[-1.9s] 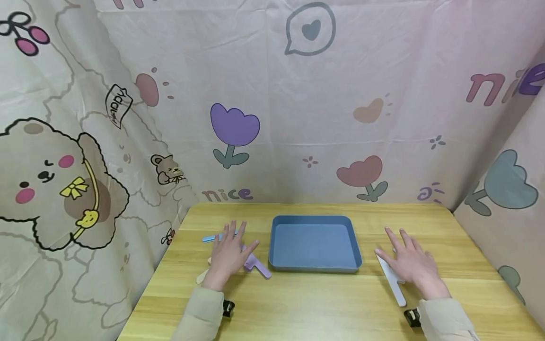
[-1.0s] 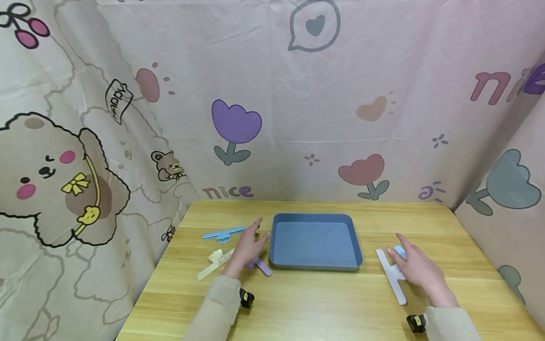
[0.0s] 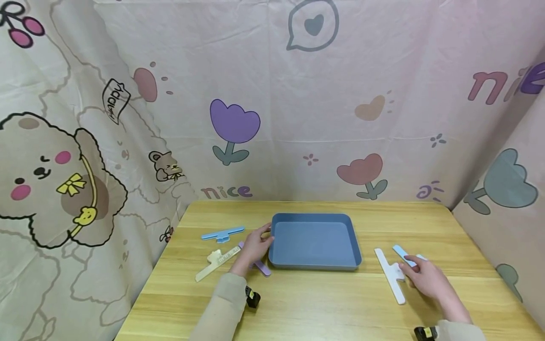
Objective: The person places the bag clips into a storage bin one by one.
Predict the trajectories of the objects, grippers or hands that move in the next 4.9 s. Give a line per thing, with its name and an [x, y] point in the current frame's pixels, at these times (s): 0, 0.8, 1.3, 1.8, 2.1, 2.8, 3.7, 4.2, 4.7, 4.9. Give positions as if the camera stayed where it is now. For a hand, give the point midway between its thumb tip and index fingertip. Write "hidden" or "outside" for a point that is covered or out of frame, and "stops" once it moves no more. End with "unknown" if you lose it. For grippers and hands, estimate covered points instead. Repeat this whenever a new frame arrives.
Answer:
white bag clip: [392, 275] [392, 275] [392, 274] [392, 274] [392, 275] [392, 272] [376, 252] [349, 245] [321, 236] [311, 234]
right hand: [400, 262] [399, 271] [399, 273] [398, 271] [398, 272] [397, 267] [383, 248] [355, 241] [325, 235] [315, 232]

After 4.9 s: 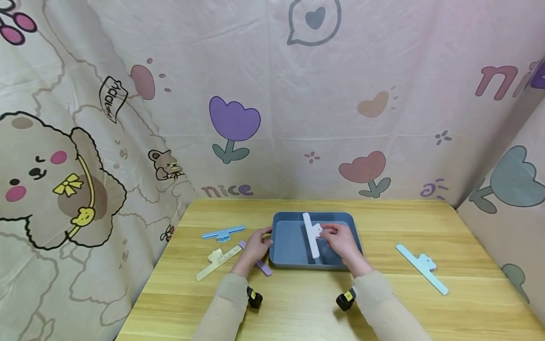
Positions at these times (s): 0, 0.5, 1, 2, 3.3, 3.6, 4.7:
white bag clip: [313, 234] [295, 236] [287, 238] [280, 241] stops
right hand: [317, 231] [297, 233] [289, 235] [282, 239] [360, 233] [376, 237] [432, 248]

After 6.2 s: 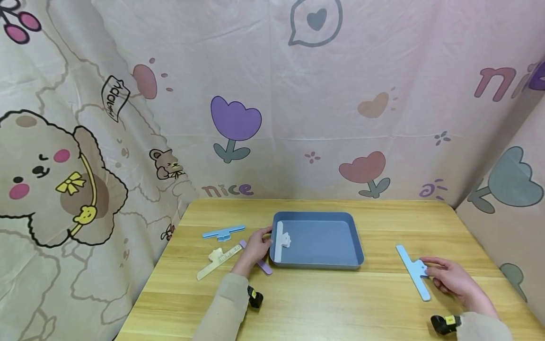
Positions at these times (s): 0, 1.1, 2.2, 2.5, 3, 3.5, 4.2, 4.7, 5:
large light blue bag clip: [416, 271] [404, 260] [354, 236] [343, 233] [318, 234] [304, 239] [297, 241] stops
right hand: [420, 270] [410, 259] [361, 234] [348, 231] [323, 230] [306, 236] [298, 239] [298, 240] [306, 235]

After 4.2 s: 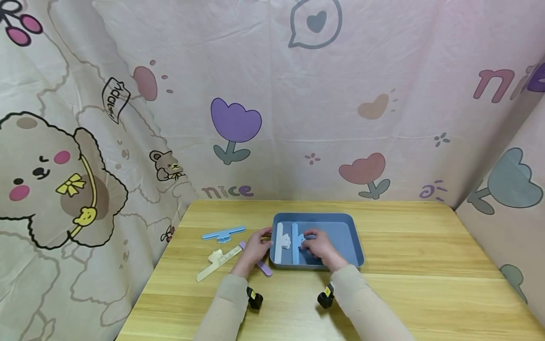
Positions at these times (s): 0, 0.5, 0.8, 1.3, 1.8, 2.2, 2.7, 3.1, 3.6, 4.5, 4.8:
left hand: [267, 237] [267, 236] [267, 237] [267, 237] [267, 237] [267, 237] [268, 239] [269, 243] [268, 244] [226, 241] [211, 243]
right hand: [298, 240] [298, 241] [306, 236] [339, 229] [363, 234] [356, 236] [356, 238] [358, 240] stops

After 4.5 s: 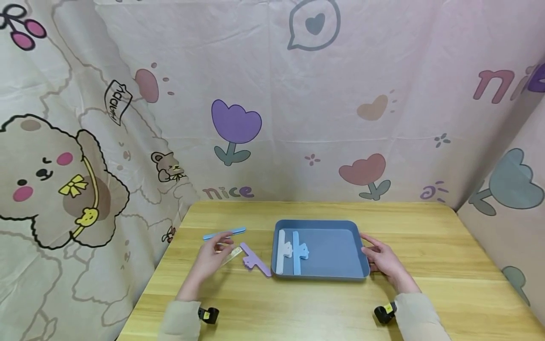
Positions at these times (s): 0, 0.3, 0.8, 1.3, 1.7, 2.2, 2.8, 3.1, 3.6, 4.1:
cream bag clip: [222, 262] [222, 262] [222, 262] [222, 262] [219, 264] [219, 266] [219, 261] [222, 257] [231, 252] [251, 251]
left hand: [226, 242] [211, 244] [202, 249] [205, 254] [206, 259] [206, 263] [205, 260] [208, 256] [217, 251] [238, 247]

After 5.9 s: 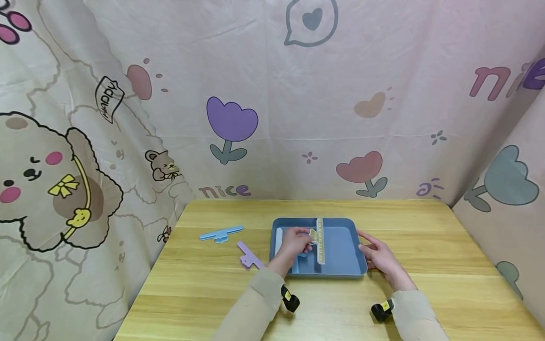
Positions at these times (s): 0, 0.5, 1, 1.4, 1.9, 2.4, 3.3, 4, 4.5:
cream bag clip: [318, 240] [327, 242] [337, 249] [341, 248] [347, 246] stops
left hand: [308, 238] [317, 237] [327, 243] [332, 244] [336, 245] [321, 236] [266, 235] [230, 249] [232, 256]

